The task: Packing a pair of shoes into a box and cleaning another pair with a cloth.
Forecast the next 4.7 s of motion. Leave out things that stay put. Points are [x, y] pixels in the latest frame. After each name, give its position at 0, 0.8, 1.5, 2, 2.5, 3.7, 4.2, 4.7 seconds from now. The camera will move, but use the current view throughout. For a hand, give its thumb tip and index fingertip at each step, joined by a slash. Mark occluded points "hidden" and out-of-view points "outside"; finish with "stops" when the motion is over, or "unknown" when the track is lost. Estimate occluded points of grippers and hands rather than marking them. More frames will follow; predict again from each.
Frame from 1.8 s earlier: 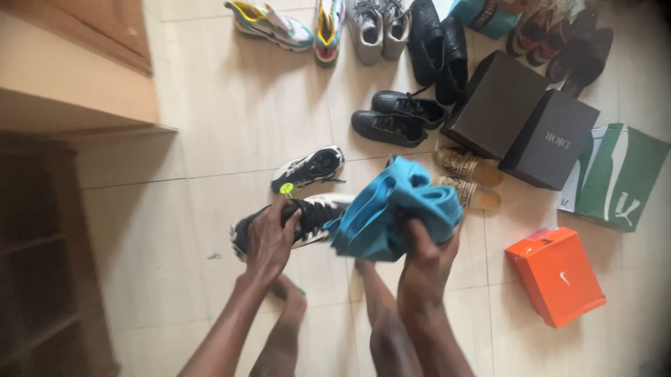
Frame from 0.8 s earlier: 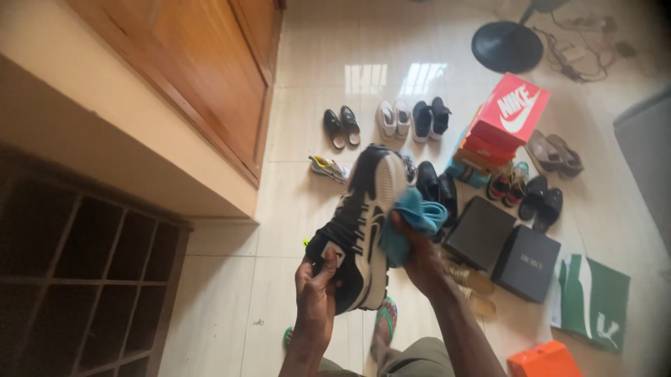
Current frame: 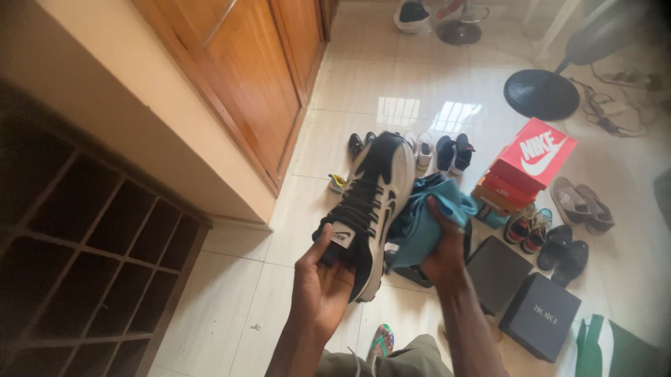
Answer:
black and white Nike sneaker with green tag: [369, 209] [366, 211] [371, 219] [390, 227] [387, 245] [400, 280] [429, 274] [389, 277]
blue cleaning cloth: [430, 218] [415, 247] [421, 258] [440, 242] [478, 179] [407, 223] [332, 274] [431, 233]
left hand: [327, 230]/[341, 223] [328, 217]/[354, 206] [345, 234]/[362, 221] [363, 236]/[387, 228] [410, 264]/[411, 275] [450, 317]/[433, 329] [447, 319]/[430, 326] [444, 337]/[429, 337]
right hand: [433, 201]/[419, 190] [401, 243]/[410, 224] [417, 249]/[414, 239] [430, 244]/[432, 232] [464, 179]/[474, 171] [427, 249]/[417, 230] [341, 308]/[311, 296] [432, 259]/[421, 235]

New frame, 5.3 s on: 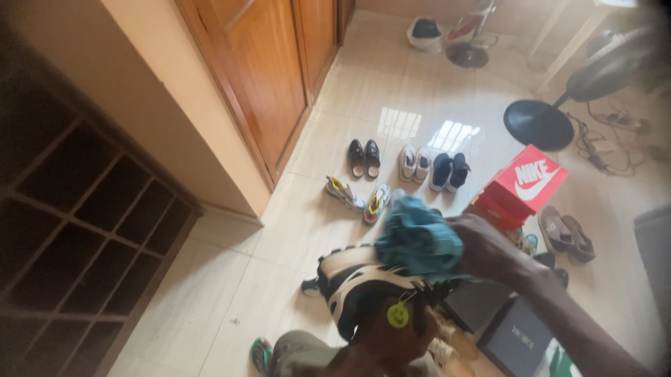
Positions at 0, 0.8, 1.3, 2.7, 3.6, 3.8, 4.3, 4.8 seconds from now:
black and white Nike sneaker with green tag: [380, 288] [373, 252] [378, 204] [323, 182] [311, 184] [323, 191] [320, 204] [322, 252]
blue cleaning cloth: [419, 239] [454, 201] [397, 283] [361, 296] [342, 296] [336, 301] [337, 308] [553, 143]
left hand: [423, 322]/[424, 315] [407, 281]/[396, 289] [344, 221]/[382, 218] [266, 196]/[286, 180] [263, 201]/[274, 190] [285, 221]/[289, 211] [308, 228]/[311, 218] [310, 259]/[319, 259]
right hand: [430, 269]/[419, 242] [432, 213]/[438, 198] [407, 282]/[407, 253] [372, 329]/[363, 294] [366, 253]/[345, 252] [350, 260]/[331, 261] [349, 273]/[331, 285] [472, 183]/[470, 178]

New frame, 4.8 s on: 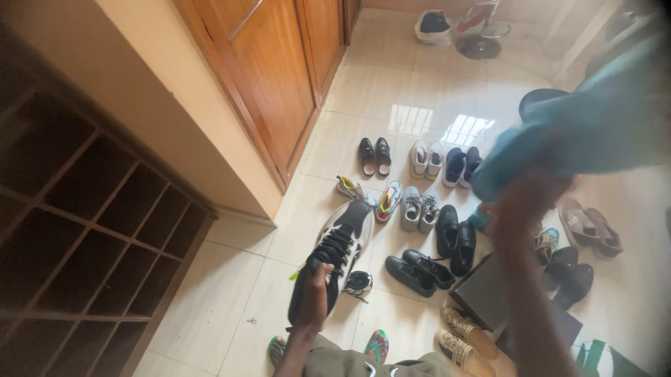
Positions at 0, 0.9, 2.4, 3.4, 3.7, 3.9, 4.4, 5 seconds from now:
black and white Nike sneaker with green tag: [333, 257] [333, 224] [355, 235] [355, 272] [353, 279] [352, 281] [350, 290] [336, 276]
blue cleaning cloth: [566, 136] [357, 321] [364, 336] [431, 241] [373, 268] [381, 266] [423, 252] [437, 263]
left hand: [321, 264]/[330, 264] [292, 238]/[311, 227] [317, 236]/[353, 232] [389, 312]/[376, 318] unknown
right hand: [483, 181]/[481, 176] [385, 352]/[359, 323] [378, 345]/[363, 323] [409, 267]/[398, 250] [343, 297]/[324, 283] [370, 287]/[364, 274] [390, 275]/[382, 258] [454, 258]/[446, 248]

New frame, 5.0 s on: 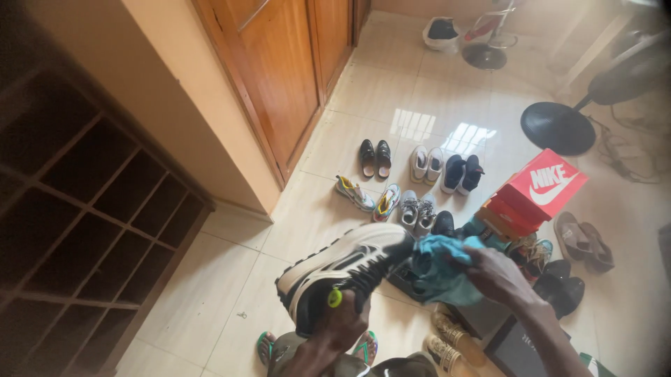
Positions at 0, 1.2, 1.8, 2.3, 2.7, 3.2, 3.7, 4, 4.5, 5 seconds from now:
black and white Nike sneaker with green tag: [344, 272] [362, 231] [289, 217] [301, 226] [278, 246] [298, 297] [293, 293] [296, 291] [300, 287] [300, 287]
black and white Nike sneaker: [321, 268] [321, 268] [321, 268] [321, 268] [321, 268] [321, 268] [321, 268] [321, 268] [342, 286] [340, 301]
blue cleaning cloth: [446, 268] [282, 256] [310, 333] [310, 344] [386, 312] [368, 314] [356, 324] [359, 330] [355, 314] [361, 302]
left hand: [369, 299]/[363, 303] [301, 236]/[314, 223] [265, 239]/[273, 226] [289, 248]/[296, 255] [272, 250]/[276, 250] [284, 291]/[288, 300] [286, 300]/[287, 305] [284, 311]/[281, 304] [348, 303]/[351, 302] [353, 312]/[350, 311]
right hand: [464, 265]/[455, 254] [360, 205]/[318, 202] [333, 276]/[308, 278] [324, 302]/[318, 321] [405, 301]/[395, 308] [388, 308]/[386, 310] [366, 320]/[368, 322] [365, 323]/[372, 327] [353, 316]/[367, 314] [356, 302]/[360, 306]

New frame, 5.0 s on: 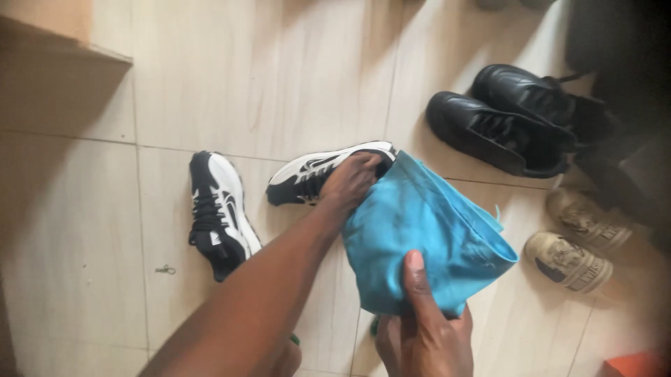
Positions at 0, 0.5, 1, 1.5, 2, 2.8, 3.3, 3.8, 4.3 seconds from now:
black and white Nike sneaker: [327, 175] [334, 177] outside hidden hidden hidden hidden hidden hidden
blue cleaning cloth: [425, 239] [464, 296] hidden hidden hidden hidden hidden hidden hidden
left hand: [361, 188]/[354, 187] [344, 238]/[359, 203] outside unknown
right hand: [419, 257]/[418, 240] [464, 313]/[435, 276] unknown

